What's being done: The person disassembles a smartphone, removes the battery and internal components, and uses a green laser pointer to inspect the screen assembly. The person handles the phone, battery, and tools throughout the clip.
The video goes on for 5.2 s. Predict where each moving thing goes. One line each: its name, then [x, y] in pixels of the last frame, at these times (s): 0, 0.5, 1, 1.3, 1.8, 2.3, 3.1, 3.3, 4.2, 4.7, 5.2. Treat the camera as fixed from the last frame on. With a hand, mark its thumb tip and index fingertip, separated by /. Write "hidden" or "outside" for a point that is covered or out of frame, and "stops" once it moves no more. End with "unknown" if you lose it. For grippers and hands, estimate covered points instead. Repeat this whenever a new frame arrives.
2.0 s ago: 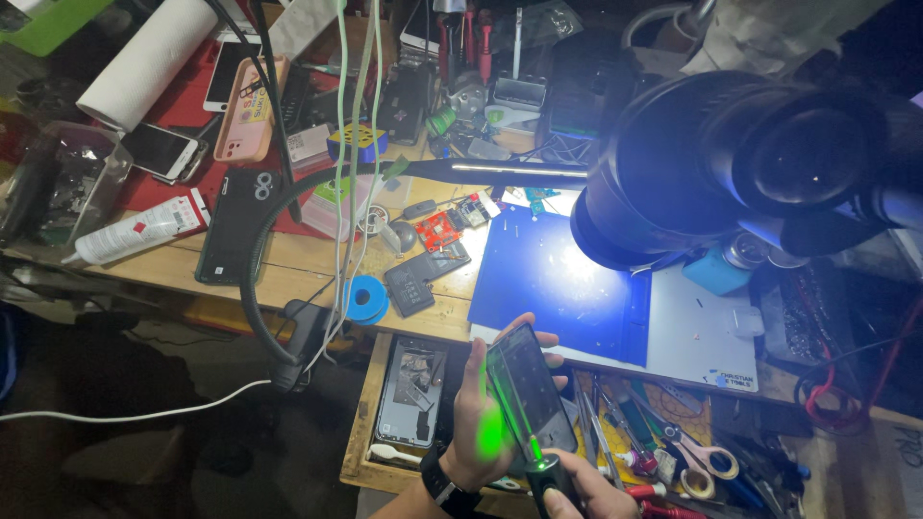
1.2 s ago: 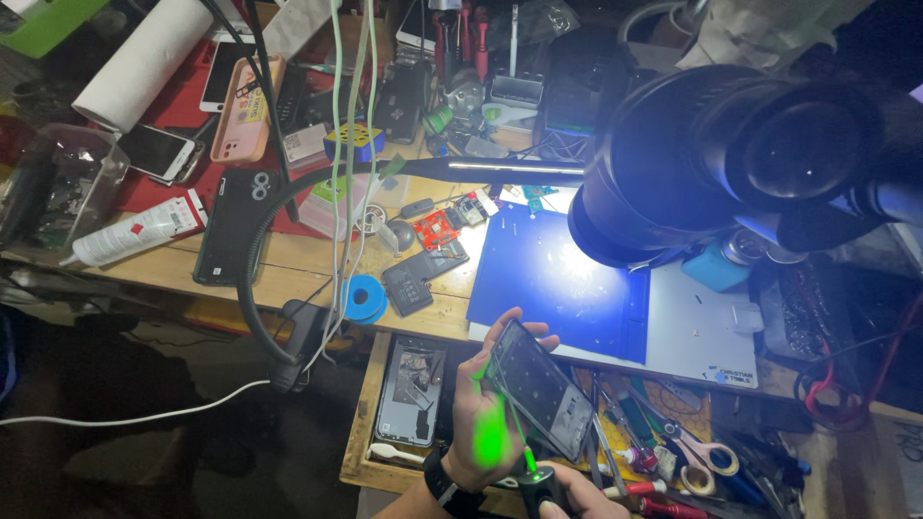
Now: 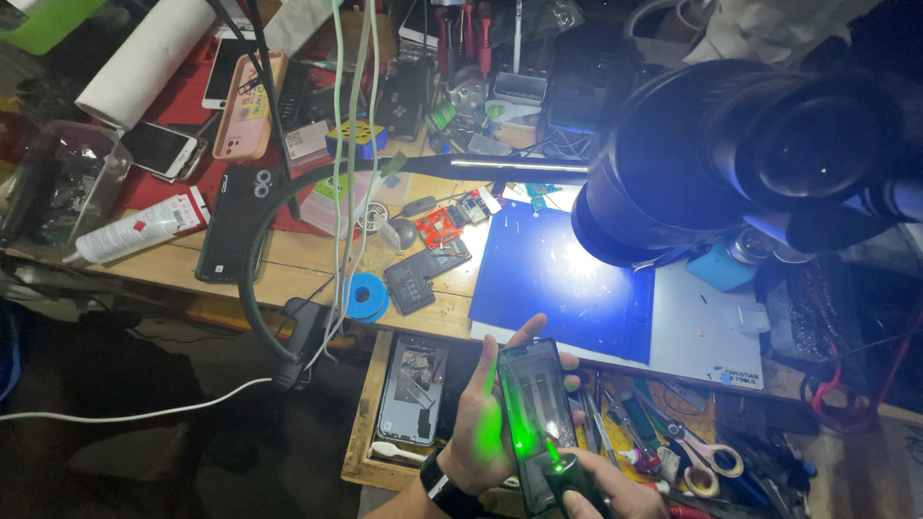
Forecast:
black smartphone screen frame: [539, 421] [529, 426] [523, 422] stops
black rotary tool with green light: [574, 486] [581, 486] [571, 496] [572, 493] [567, 490] [558, 496] [558, 493] [558, 492] [555, 491] [556, 509] [553, 508]
right hand: [572, 494]/[561, 449] [576, 488]/[569, 449] [569, 501]/[559, 454] [567, 500]/[561, 453] [561, 496]/[557, 448] [553, 500]/[552, 452] [556, 500]/[555, 451] [555, 498]/[555, 451] [552, 499]/[549, 450] [547, 513]/[547, 470] [550, 510]/[544, 460]

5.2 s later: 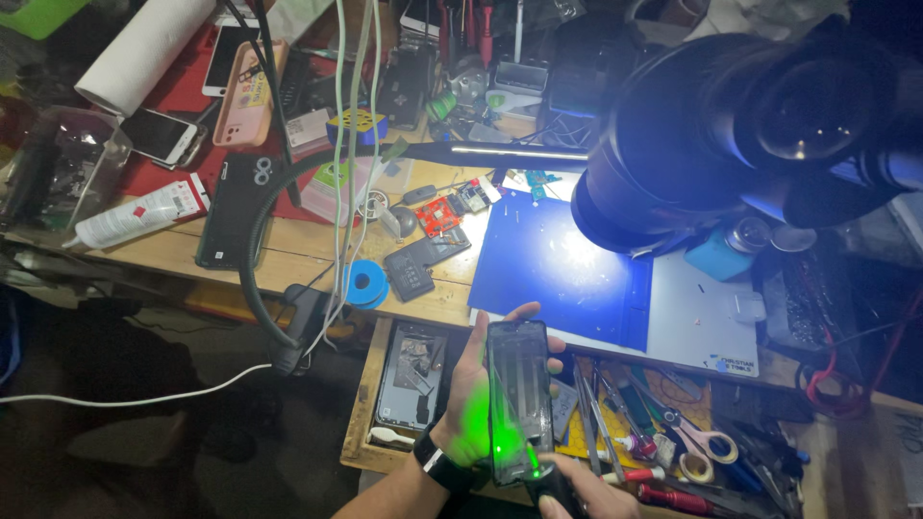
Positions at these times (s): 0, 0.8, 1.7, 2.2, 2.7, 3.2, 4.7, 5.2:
black smartphone screen frame: [521, 401] [523, 401] [527, 402] [521, 398] [521, 401] [513, 382] [498, 359] [498, 360]
black rotary tool with green light: [549, 493] [546, 489] [552, 485] [552, 503] [548, 501] [548, 512] [548, 501] [547, 495]
left hand: [476, 312]/[538, 308] [475, 316]/[534, 307] [474, 317]/[535, 307] [468, 311]/[532, 304] [465, 315]/[530, 304] [452, 312]/[508, 283] [431, 291]/[499, 269] [432, 291]/[501, 269]
right hand: [546, 496]/[541, 447] [541, 490]/[538, 444] [548, 492]/[544, 447] [547, 505]/[546, 461] [546, 508]/[543, 460] outside/[543, 476] [550, 509]/[539, 469] [547, 504]/[537, 464]

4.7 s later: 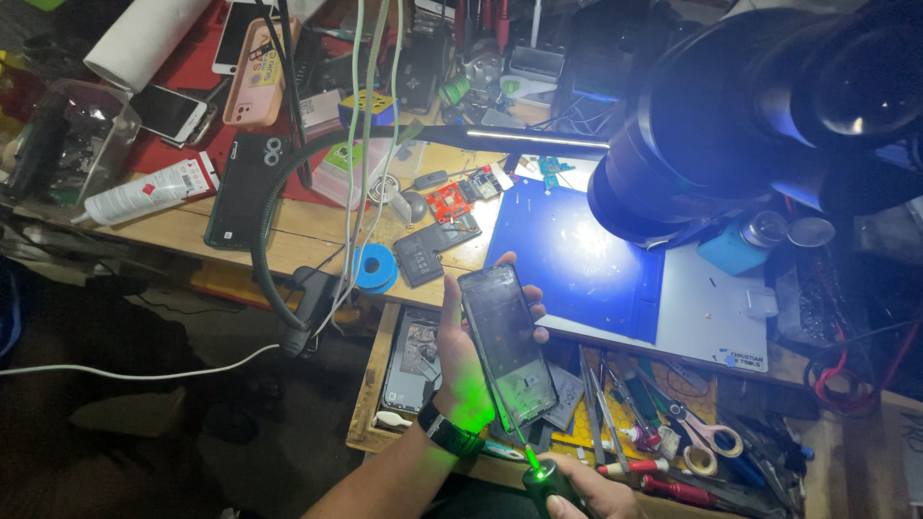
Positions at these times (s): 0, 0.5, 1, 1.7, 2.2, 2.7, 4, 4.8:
black rotary tool with green light: [551, 489] [550, 482] [543, 460] [551, 465] [558, 453] [562, 438] [574, 432] [574, 433]
left hand: [442, 276]/[510, 256] [443, 276]/[513, 256] [447, 279]/[512, 256] [449, 278]/[516, 256] [449, 277]/[517, 257] [452, 271]/[522, 258] [477, 273]/[528, 260] [498, 263]/[546, 260]
right hand: [552, 497]/[542, 458] [551, 492]/[541, 452] [544, 464]/[532, 428] [552, 468]/[540, 430] [552, 456]/[544, 410] [553, 449]/[553, 400] [565, 440]/[562, 390] [565, 438]/[560, 388]

